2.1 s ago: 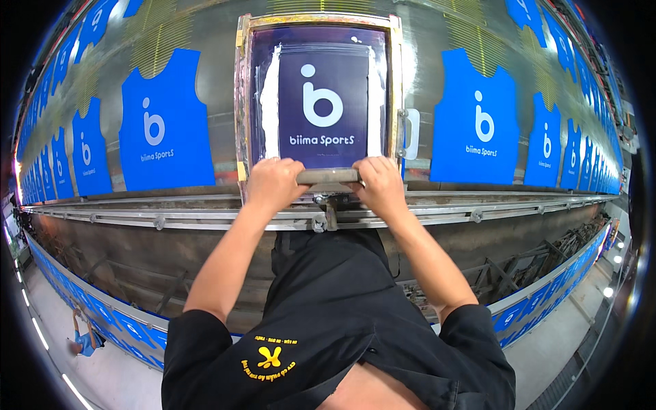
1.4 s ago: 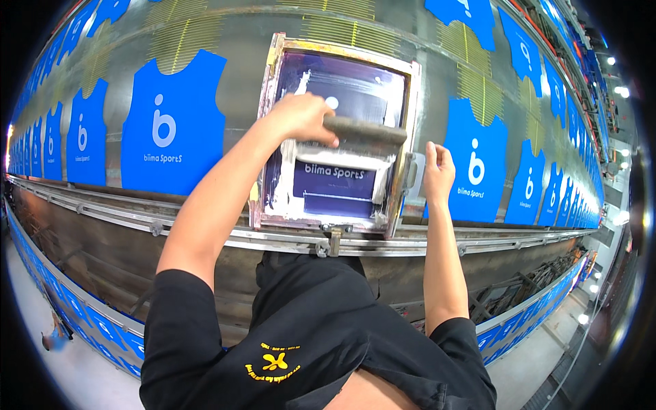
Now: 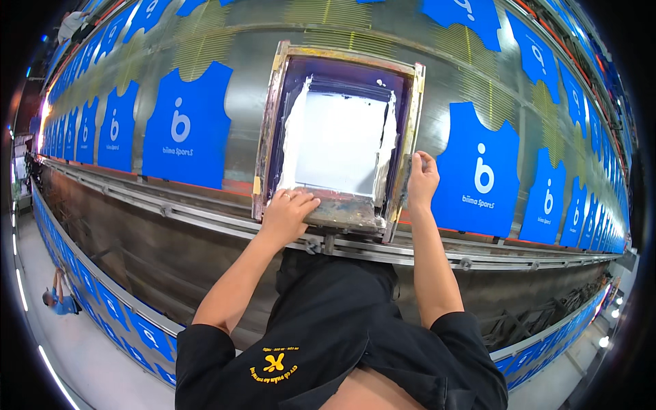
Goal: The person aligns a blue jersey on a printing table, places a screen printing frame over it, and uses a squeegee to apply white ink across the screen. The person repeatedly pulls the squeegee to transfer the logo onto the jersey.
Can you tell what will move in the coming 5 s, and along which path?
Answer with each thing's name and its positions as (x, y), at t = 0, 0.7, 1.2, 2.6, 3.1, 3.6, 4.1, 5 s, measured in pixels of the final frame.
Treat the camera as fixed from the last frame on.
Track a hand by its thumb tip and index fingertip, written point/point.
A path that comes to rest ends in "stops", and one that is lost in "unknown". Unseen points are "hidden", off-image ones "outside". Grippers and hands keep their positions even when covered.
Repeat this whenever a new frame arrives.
screen printing frame: (339, 141) (337, 137) (337, 137) (337, 137) (337, 137) (337, 137) (342, 141) (297, 126)
squeegee: (333, 210) (355, 87) (339, 148) (332, 187) (345, 114) (331, 189) (354, 99) (292, 197)
left hand: (305, 220)/(318, 203) (332, 90)/(328, 82) (316, 152)/(313, 143) (313, 192)/(305, 181) (324, 120)/(318, 110) (316, 197)/(308, 183) (332, 106)/(331, 89) (263, 202)/(276, 185)
right hand: (416, 153)/(417, 154) (409, 125)/(429, 122) (359, 155)/(366, 147) (349, 195)/(359, 182) (361, 126)/(373, 117) (344, 199)/(364, 190) (420, 153)/(426, 156) (393, 128)/(395, 128)

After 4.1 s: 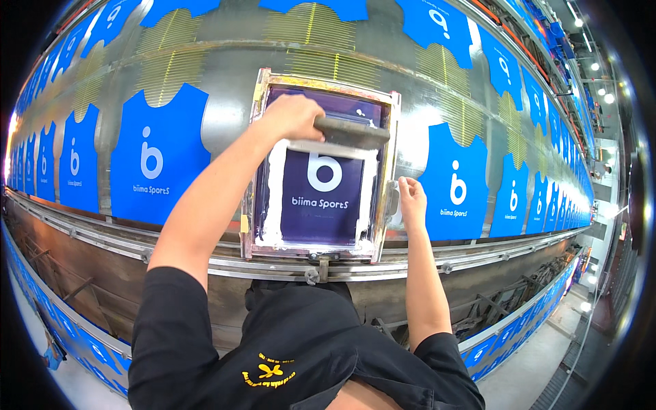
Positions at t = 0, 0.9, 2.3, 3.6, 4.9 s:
screen printing frame: (322, 169) (287, 160) (165, 160) stops
squeegee: (341, 133) (287, 239) (165, 105) (162, 112) (157, 210)
left hand: (320, 141)/(316, 122) (255, 244)/(270, 228) (152, 116)/(148, 107) (150, 124)/(146, 115) (152, 217)/(144, 205)
right hand: (400, 178)/(404, 179) (382, 163)/(381, 160) (173, 112)/(186, 103) (172, 119)/(183, 111) (169, 219)/(176, 210)

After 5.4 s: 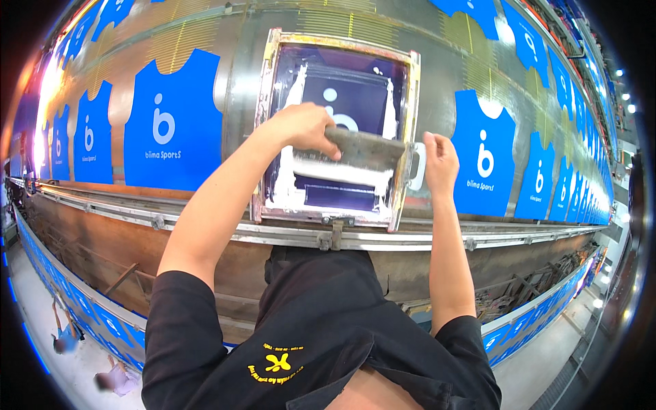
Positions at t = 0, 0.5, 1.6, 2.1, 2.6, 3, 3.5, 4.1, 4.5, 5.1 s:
screen printing frame: (336, 131) (343, 130) (183, 124) (191, 127) (172, 126) (172, 126) (172, 126) (172, 126) (172, 126) (179, 122)
squeegee: (354, 150) (352, 94) (172, 189) (174, 79) (175, 87) (168, 194) (170, 80) (162, 146) (160, 109) (160, 176)
left hand: (334, 160)/(322, 141) (330, 100)/(326, 87) (151, 200)/(159, 183) (159, 86)/(160, 81) (164, 97)/(159, 91) (154, 206)/(155, 188) (158, 93)/(155, 85) (153, 156)/(149, 147) (152, 117)/(149, 109) (145, 189)/(146, 173)
right hand: (426, 136)/(428, 138) (425, 138)/(422, 140) (241, 121)/(248, 121) (237, 128)/(249, 130) (184, 93)/(193, 83) (184, 204)/(181, 197) (180, 87)/(193, 76) (170, 155)/(178, 141) (167, 114)/(176, 103) (222, 112)/(235, 112)

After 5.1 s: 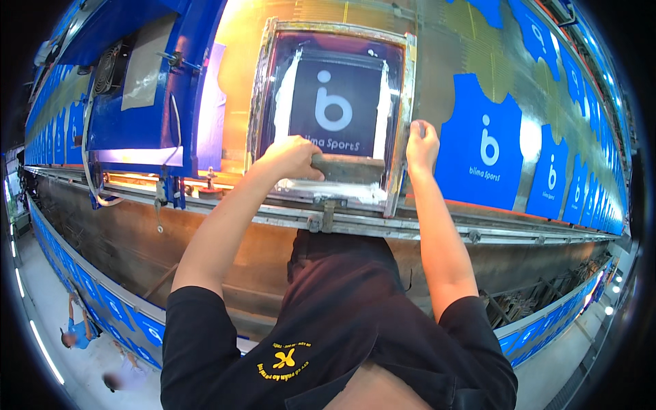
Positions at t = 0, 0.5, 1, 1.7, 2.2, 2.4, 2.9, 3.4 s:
screen printing frame: (333, 116) (434, 118) (472, 130) (510, 141) (568, 206) (590, 235) outside (58, 204)
squeegee: (340, 169) (458, 124) (501, 93) (495, 216) (545, 224) (569, 304) outside (37, 295)
left hand: (318, 180)/(312, 163) (431, 139)/(416, 114) (482, 95)/(490, 80) (469, 233)/(462, 216) (547, 227)/(527, 206) (566, 332)/(554, 269) outside (43, 306)/(64, 298)
right hand: (413, 120)/(416, 121) (524, 146)/(522, 142) (551, 172)/(546, 167) (572, 186)/(569, 179) (592, 268)/(594, 260) (598, 281)/(602, 270) unknown

